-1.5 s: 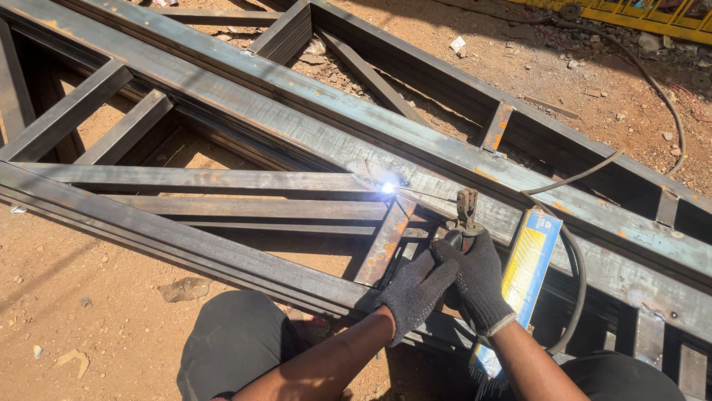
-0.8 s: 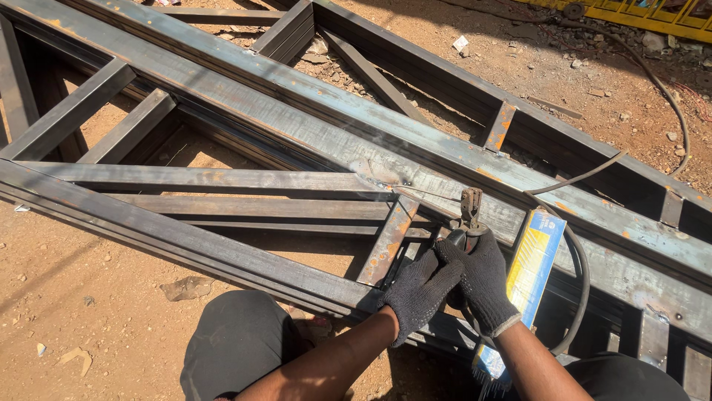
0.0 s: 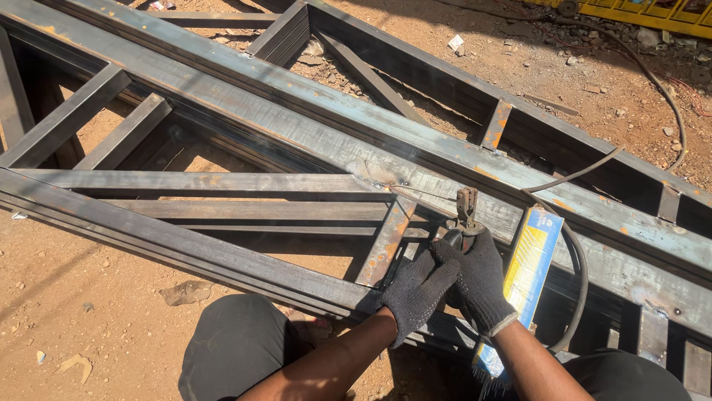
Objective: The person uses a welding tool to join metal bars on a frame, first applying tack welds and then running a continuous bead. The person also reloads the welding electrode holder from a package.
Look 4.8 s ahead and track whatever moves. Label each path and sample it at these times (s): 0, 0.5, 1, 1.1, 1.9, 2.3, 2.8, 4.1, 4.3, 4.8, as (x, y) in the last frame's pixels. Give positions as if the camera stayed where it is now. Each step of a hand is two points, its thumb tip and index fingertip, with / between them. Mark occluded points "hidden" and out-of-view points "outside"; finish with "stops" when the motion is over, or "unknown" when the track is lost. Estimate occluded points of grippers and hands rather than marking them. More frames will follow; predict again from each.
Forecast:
welding electrode holder with rod: (463, 227) (460, 228) (467, 226) (467, 227) (478, 227) (483, 211) (476, 211) (471, 253) (442, 213) (467, 251)
left hand: (459, 268)/(454, 249) (459, 267)/(452, 249) (462, 270)/(454, 246) (461, 270)/(454, 248) (467, 269)/(459, 254) (458, 262)/(455, 251) (455, 266)/(452, 247) (450, 257)/(443, 240) (429, 238)/(436, 257) (439, 255)/(444, 232)
right hand: (436, 244)/(456, 240) (436, 244)/(451, 240) (440, 242)/(463, 239) (439, 242)/(463, 242) (449, 237)/(475, 233) (448, 239)/(497, 215) (443, 232)/(494, 213) (484, 226)/(469, 234) (427, 263)/(461, 208) (479, 224)/(471, 244)

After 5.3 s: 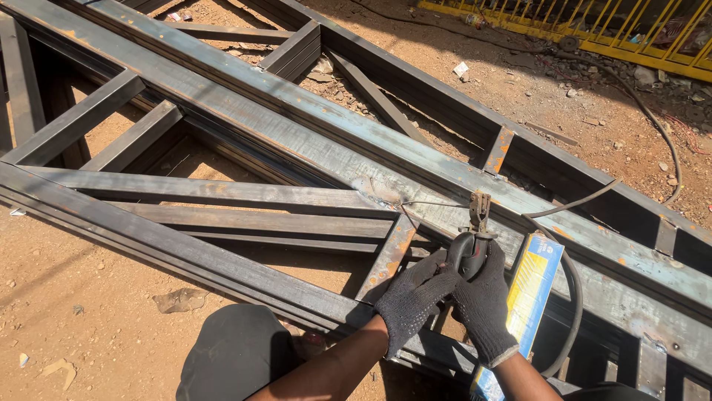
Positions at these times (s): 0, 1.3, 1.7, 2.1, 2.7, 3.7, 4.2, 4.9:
welding electrode holder with rod: (474, 238) (471, 240) (468, 239) (474, 239) (468, 239) (429, 236) (470, 277) (484, 260)
left hand: (452, 277)/(445, 257) (457, 282)/(460, 258) (456, 281)/(451, 256) (457, 281)/(454, 254) (457, 283)/(457, 264) (420, 264)/(432, 272) (433, 269)/(436, 269) (440, 276)/(442, 268)
right hand: (440, 269)/(482, 245) (440, 264)/(484, 242) (441, 265)/(479, 244) (444, 264)/(488, 243) (440, 268)/(481, 245) (419, 289)/(446, 232) (484, 246)/(464, 253) (485, 253)/(478, 255)

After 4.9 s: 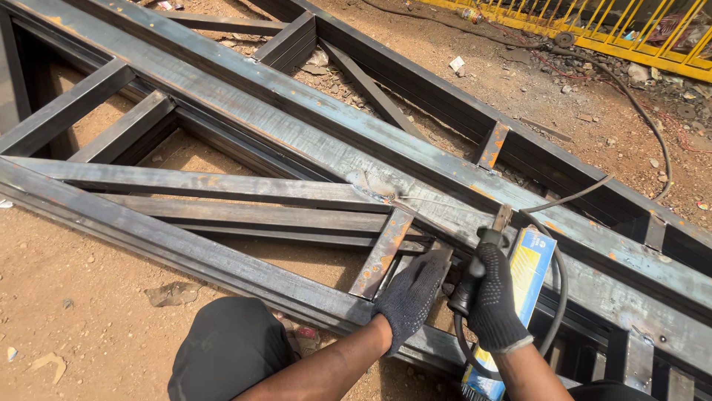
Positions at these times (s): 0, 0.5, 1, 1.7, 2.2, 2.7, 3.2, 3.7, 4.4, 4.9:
welding electrode holder with rod: (483, 252) (468, 228) (465, 230) (469, 230) (466, 231) (472, 231) (467, 231) stops
left hand: (438, 268)/(440, 260) (456, 272)/(457, 270) (452, 273)/(455, 264) (456, 274)/(456, 268) (456, 275)/(457, 268) (458, 274)/(459, 268) (455, 274)/(456, 269) (453, 275)/(454, 268) (453, 274)/(453, 271) (452, 275)/(450, 273)
right hand: (484, 245)/(477, 247) (443, 249)/(475, 228) (440, 249)/(473, 230) (443, 251)/(473, 235) (441, 252)/(469, 235) (444, 254)/(475, 237) (441, 251)/(473, 234) (440, 255)/(471, 237) (436, 255)/(474, 234) (434, 254)/(470, 235)

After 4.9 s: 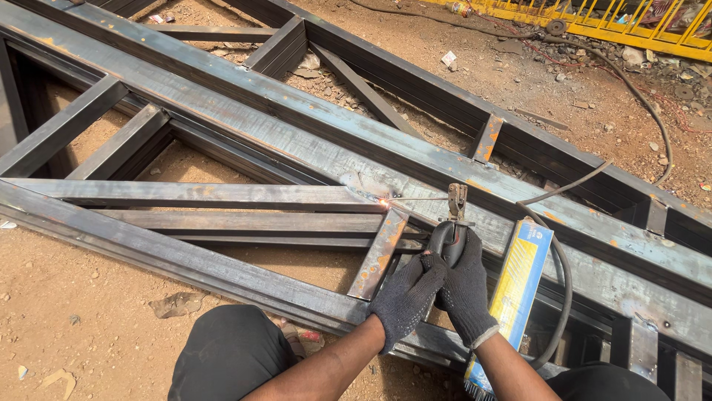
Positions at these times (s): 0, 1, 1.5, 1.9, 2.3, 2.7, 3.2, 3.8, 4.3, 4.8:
welding electrode holder with rod: (453, 227) (451, 228) (456, 227) (453, 227) (463, 226) (454, 227) (452, 226) (433, 215) (461, 252) (458, 212)
left hand: (444, 272)/(444, 269) (445, 271)/(445, 267) (448, 275)/(448, 270) (448, 274)/(448, 268) (448, 276)/(445, 266) (447, 272)/(446, 265) (446, 272)/(448, 264) (410, 257)/(425, 257) (416, 249)/(417, 248) (439, 259)/(433, 235)
right hand: (426, 252)/(462, 231) (423, 255)/(466, 231) (429, 252)/(465, 229) (425, 253)/(463, 230) (430, 252)/(479, 230) (426, 252)/(467, 227) (424, 250)/(462, 227) (417, 259)/(449, 211) (472, 218)/(457, 226) (435, 237)/(466, 209)

